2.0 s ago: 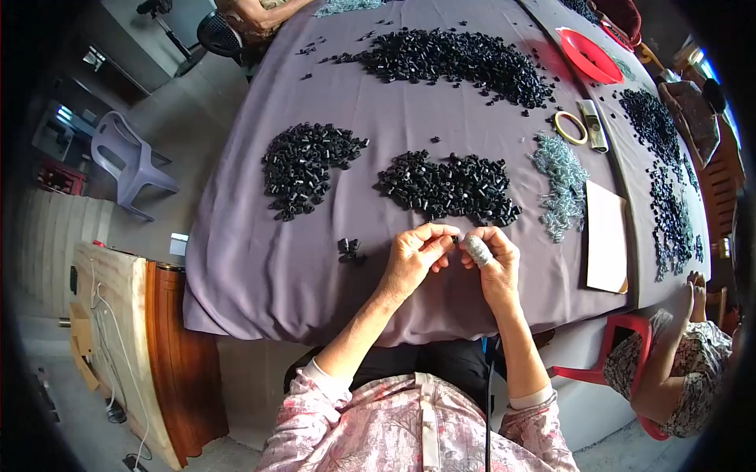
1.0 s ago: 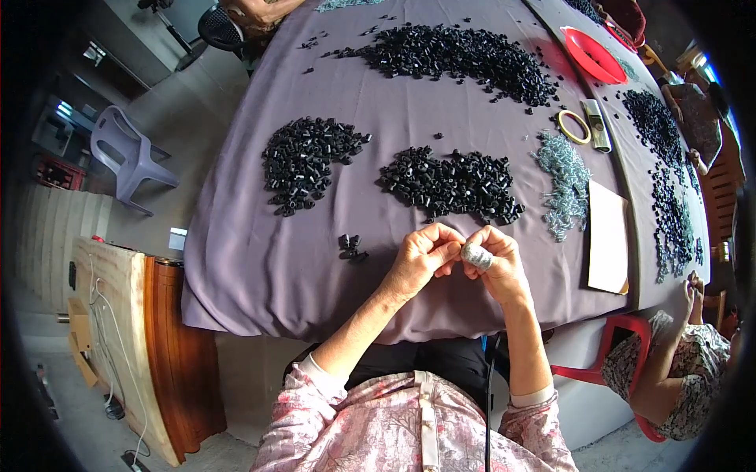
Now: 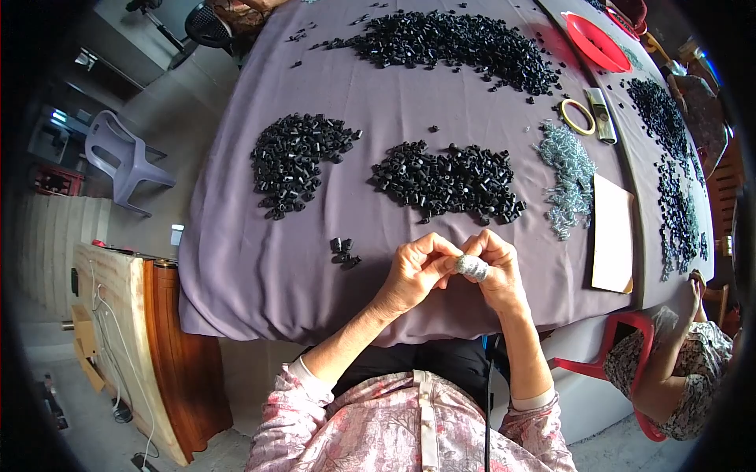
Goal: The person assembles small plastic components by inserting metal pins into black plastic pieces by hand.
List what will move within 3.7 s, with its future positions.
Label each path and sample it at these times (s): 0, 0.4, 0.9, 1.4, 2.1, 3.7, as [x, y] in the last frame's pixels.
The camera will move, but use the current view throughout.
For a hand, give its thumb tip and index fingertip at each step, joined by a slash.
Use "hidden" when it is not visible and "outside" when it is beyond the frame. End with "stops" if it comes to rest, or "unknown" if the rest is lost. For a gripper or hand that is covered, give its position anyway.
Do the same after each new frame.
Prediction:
left hand: [458, 257]/[455, 260] [457, 255]/[458, 253] [453, 240]/[452, 240] [452, 246]/[452, 241] unknown
right hand: [461, 261]/[472, 262] [458, 264]/[470, 261] [455, 264]/[456, 249] [457, 275]/[453, 256] [550, 226]/[550, 217] [554, 230]/[551, 215]

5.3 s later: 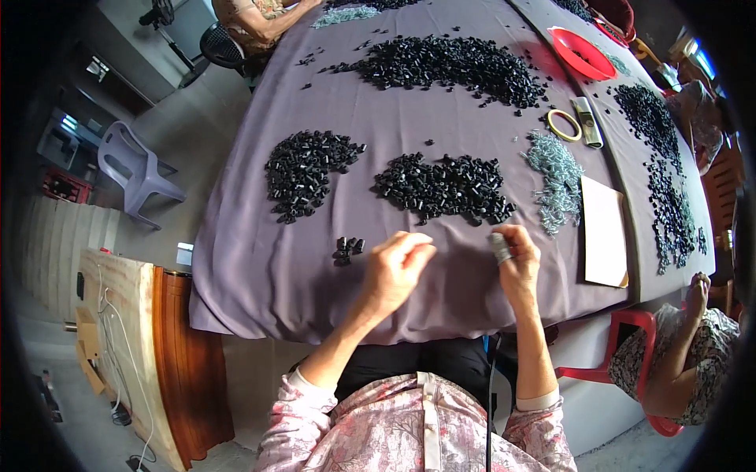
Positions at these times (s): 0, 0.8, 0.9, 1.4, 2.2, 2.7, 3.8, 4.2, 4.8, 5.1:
small bunch of metal pins: [495, 232] [466, 244] stops
left hand: [425, 248]/[422, 237] [462, 246]/[461, 249] [460, 244]/[459, 247] [458, 238]/[457, 247] [458, 241]/[457, 246] [459, 244]/[456, 253] [466, 247]/[465, 244] stops
right hand: [495, 237]/[495, 232] [472, 252]/[471, 247] [471, 253]/[470, 248] [473, 255]/[477, 248] [467, 250]/[467, 249] [477, 268]/[467, 251] [474, 249]/[473, 251] [476, 247]/[474, 253] [475, 248]/[473, 254] [470, 250]/[470, 252]

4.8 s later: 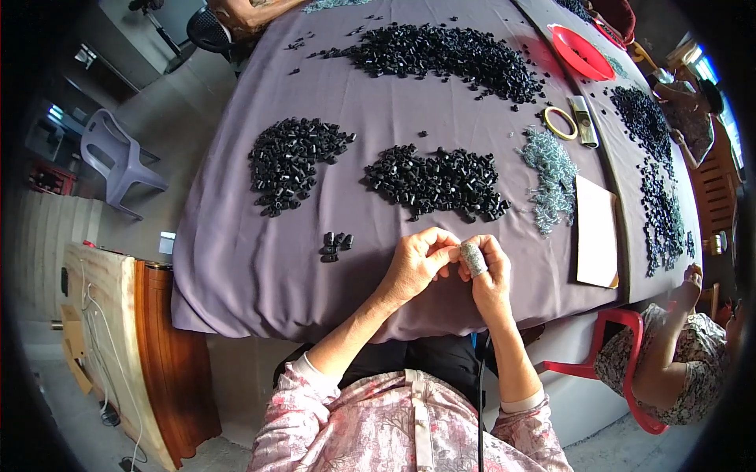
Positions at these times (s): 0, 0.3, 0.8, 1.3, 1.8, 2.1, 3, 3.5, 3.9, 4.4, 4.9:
small bunch of metal pins: [459, 244] [458, 243] [457, 245] [458, 245] [462, 243] [461, 244] [491, 233] [461, 245] stops
left hand: [457, 247]/[458, 248] [455, 246]/[455, 246] [453, 243]/[451, 250] [453, 241]/[451, 251] [457, 238]/[451, 261] [456, 238]/[452, 264] [457, 240]/[454, 259] [454, 240]/[448, 259] [453, 239]/[450, 253] [427, 233]/[421, 236] [400, 220]/[395, 219]
right hand: [468, 246]/[467, 252] [463, 248]/[463, 250] [468, 254]/[463, 250] [464, 249]/[461, 255] [467, 247]/[464, 252] [467, 249]/[469, 247] [493, 247]/[495, 232] [463, 251]/[460, 247] stops

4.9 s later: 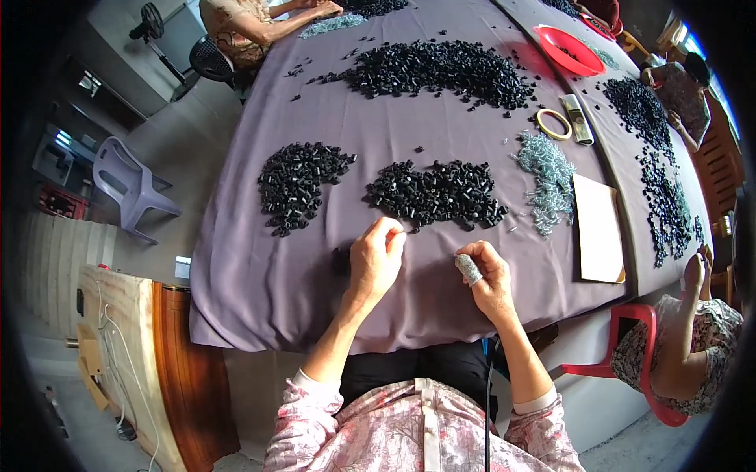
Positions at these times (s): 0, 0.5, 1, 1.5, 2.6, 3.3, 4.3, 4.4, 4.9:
small black plastic piece: hidden hidden [411, 216] [427, 244] [429, 248] [411, 235] [442, 240] stops
left hand: [402, 233]/[397, 232] [415, 237]/[412, 228] [411, 218]/[410, 210] [425, 245]/[427, 240] [423, 242]/[427, 244] [398, 228]/[405, 227] [434, 232]/[440, 231] stops

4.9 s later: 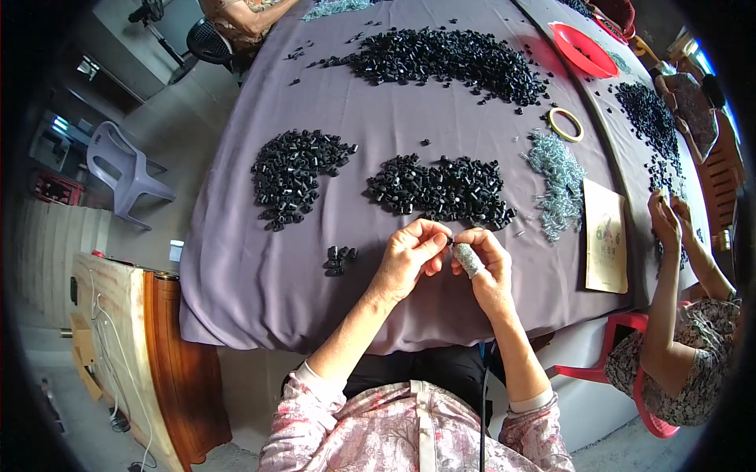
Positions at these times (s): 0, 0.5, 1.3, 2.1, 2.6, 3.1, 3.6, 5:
left hand: [441, 234]/[447, 233] [444, 239]/[449, 239] [449, 252]/[451, 252] [448, 251]/[450, 251] [446, 252]/[447, 252] [447, 250]/[446, 249] [446, 248]/[446, 247] [445, 250]/[446, 253]
right hand: [461, 246]/[460, 242] [458, 247]/[459, 243] [453, 260]/[463, 259] stops

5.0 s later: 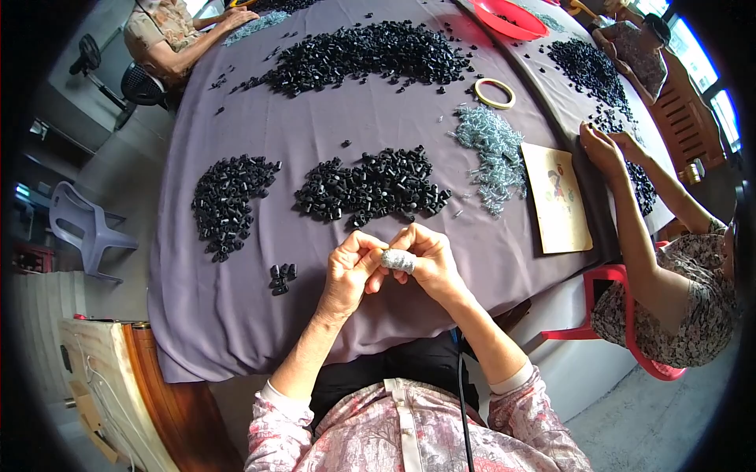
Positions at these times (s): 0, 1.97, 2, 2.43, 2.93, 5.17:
left hand: [380, 247]/[382, 250] [361, 268]/[357, 268] [350, 271]/[345, 270] [300, 265]/[289, 257] [307, 261]/[301, 249] [364, 255]/[363, 249]
right hand: [387, 252]/[398, 255] [373, 280]/[366, 260] [373, 279]/[368, 260] [373, 271]/[371, 259] [413, 260]/[404, 247] [431, 254]/[418, 239]

